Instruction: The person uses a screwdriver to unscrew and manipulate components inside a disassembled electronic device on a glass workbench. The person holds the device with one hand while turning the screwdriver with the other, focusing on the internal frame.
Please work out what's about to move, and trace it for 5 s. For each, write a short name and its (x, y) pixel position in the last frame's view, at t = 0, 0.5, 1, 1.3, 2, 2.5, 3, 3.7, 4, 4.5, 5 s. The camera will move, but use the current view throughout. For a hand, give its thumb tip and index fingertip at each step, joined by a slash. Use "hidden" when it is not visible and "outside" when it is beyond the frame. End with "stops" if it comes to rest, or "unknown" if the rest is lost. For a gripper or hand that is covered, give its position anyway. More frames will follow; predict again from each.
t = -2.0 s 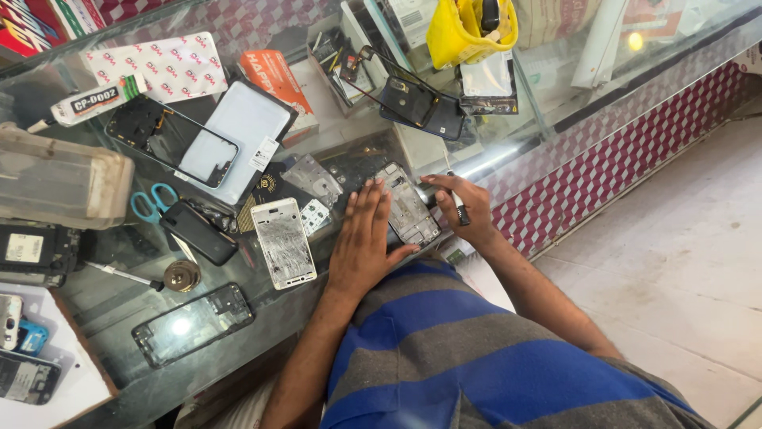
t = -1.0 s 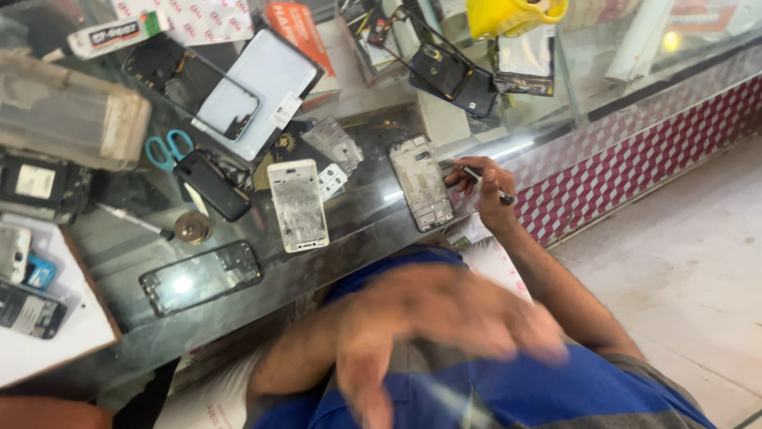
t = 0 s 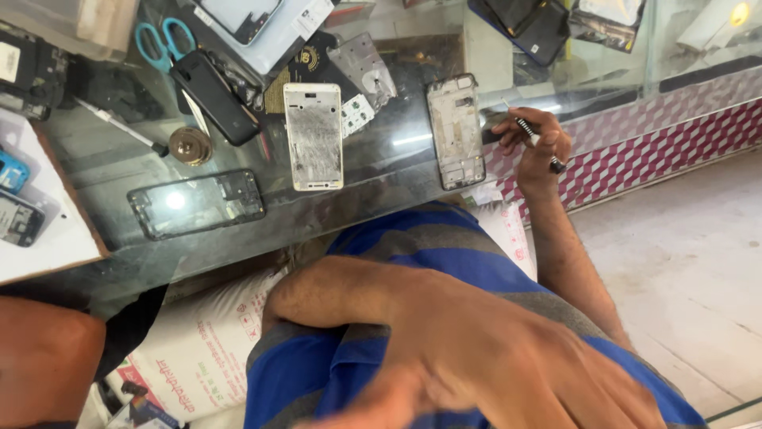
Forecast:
silver phone inner frame: (457, 132) (457, 132) (456, 130) (460, 133) (455, 137) (459, 139) (461, 138) (467, 138) (467, 127) (477, 126) (467, 142)
black and white screwdriver: (535, 138) (527, 137) (520, 136) (517, 137) (517, 136) (524, 133) (529, 126) (521, 131) (507, 128) (517, 130) (520, 136)
left hand: (333, 407)/outside (393, 190)/(394, 186) (455, 154)/(451, 113) (468, 147)/(464, 87) (474, 141)/(460, 92) (476, 137)/(462, 91) (477, 133)/(459, 90) (473, 141)/(457, 94) (467, 134)/(446, 91) (470, 139)/(452, 95) (480, 142)/(462, 99)
right hand: (554, 137)/(515, 113) (504, 125)/(511, 113) (496, 124)/(501, 115) (493, 123)/(501, 115) (492, 116)/(503, 109) (498, 109)/(511, 105) (505, 108)/(513, 103) (496, 112)/(506, 107) (480, 108)/(489, 104) (492, 107)/(497, 105) (497, 116)/(504, 111)

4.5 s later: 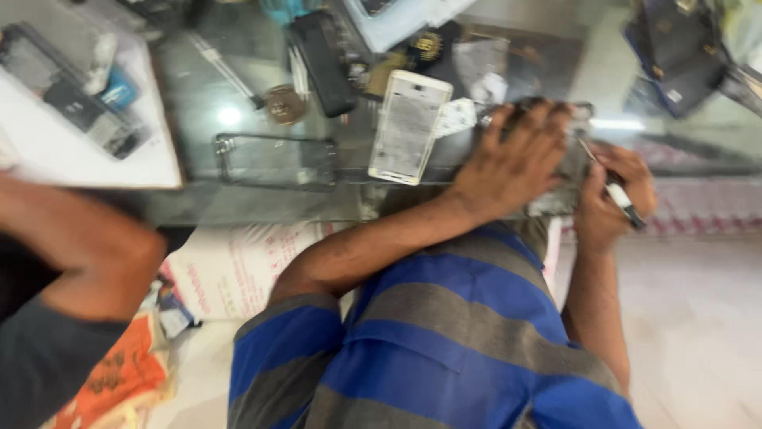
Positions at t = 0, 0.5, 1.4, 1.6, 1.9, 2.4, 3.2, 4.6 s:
left hand: (559, 182)/(557, 133) (569, 189)/(567, 140) stops
right hand: (596, 156)/(603, 158) (599, 169)/(610, 169) stops

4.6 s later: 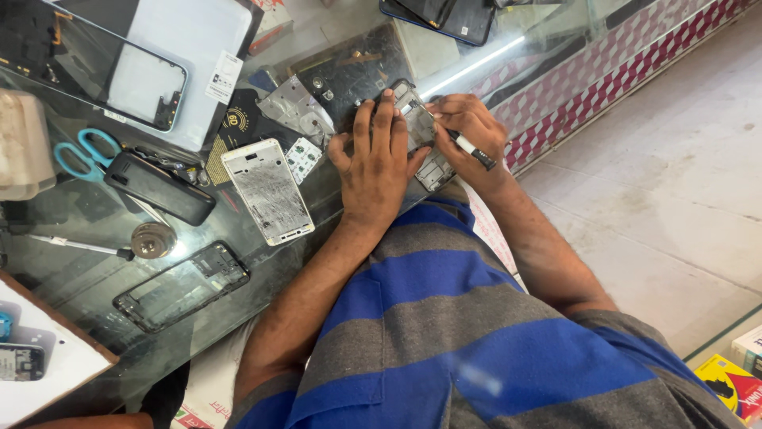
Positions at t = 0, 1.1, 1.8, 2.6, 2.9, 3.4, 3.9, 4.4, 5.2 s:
silver phone inner frame: (418, 136) (417, 137) (418, 134) (414, 146) (419, 151) (435, 155) (423, 161) (423, 153) (416, 144)
black and white screwdriver: (461, 141) (465, 141) (469, 136) (468, 148) (499, 147) (484, 142) (469, 141) (474, 136) (470, 147)
left hand: (427, 149)/(396, 115) (424, 150)/(397, 115) (424, 148)/(396, 116) (424, 161)/(396, 124) (425, 167)/(401, 132) (427, 162)/(408, 134) (412, 148)/(395, 107) (419, 140)/(402, 94) (417, 139)/(401, 91)
right hand: (432, 121)/(441, 119) (437, 121)/(444, 118) (435, 120)/(443, 114) (430, 134)/(440, 125) (444, 130)/(454, 117) (449, 138)/(455, 128) (437, 136)/(440, 128) (437, 132)/(443, 126) (434, 130)/(441, 121)

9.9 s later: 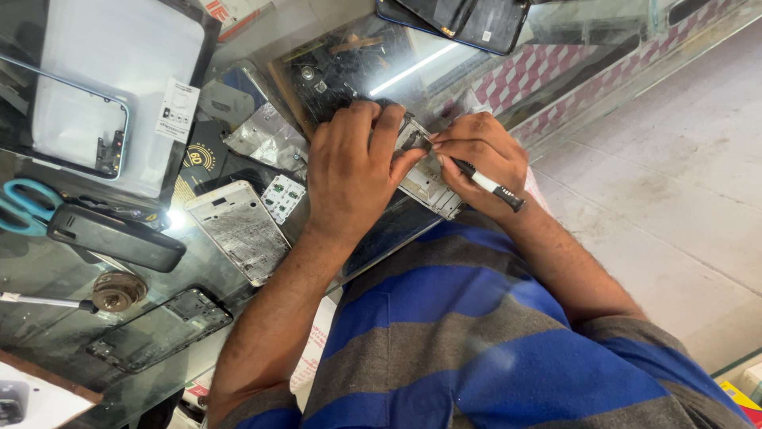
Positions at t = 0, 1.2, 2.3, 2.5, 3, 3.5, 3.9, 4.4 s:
black and white screwdriver: (479, 178) (477, 185) (476, 180) (473, 182) (474, 181) (472, 180) (476, 181) (467, 190)

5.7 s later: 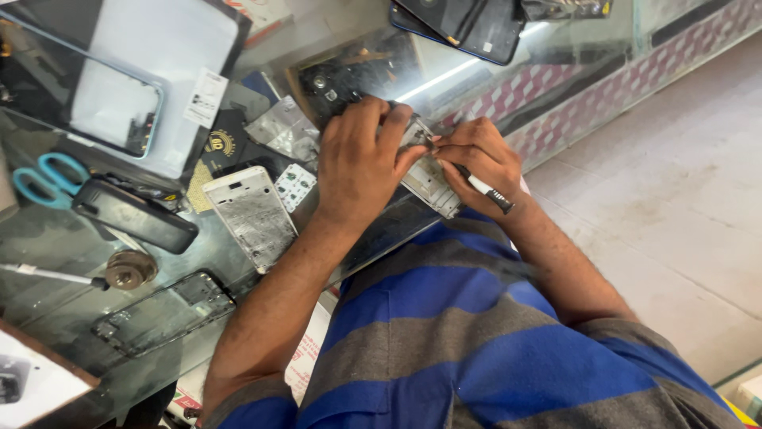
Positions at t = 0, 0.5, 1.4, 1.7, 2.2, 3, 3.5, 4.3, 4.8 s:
black and white screwdriver: (473, 181) (477, 173) (474, 172) (478, 172) (471, 177) (477, 170) (477, 165) (476, 170) (478, 172)

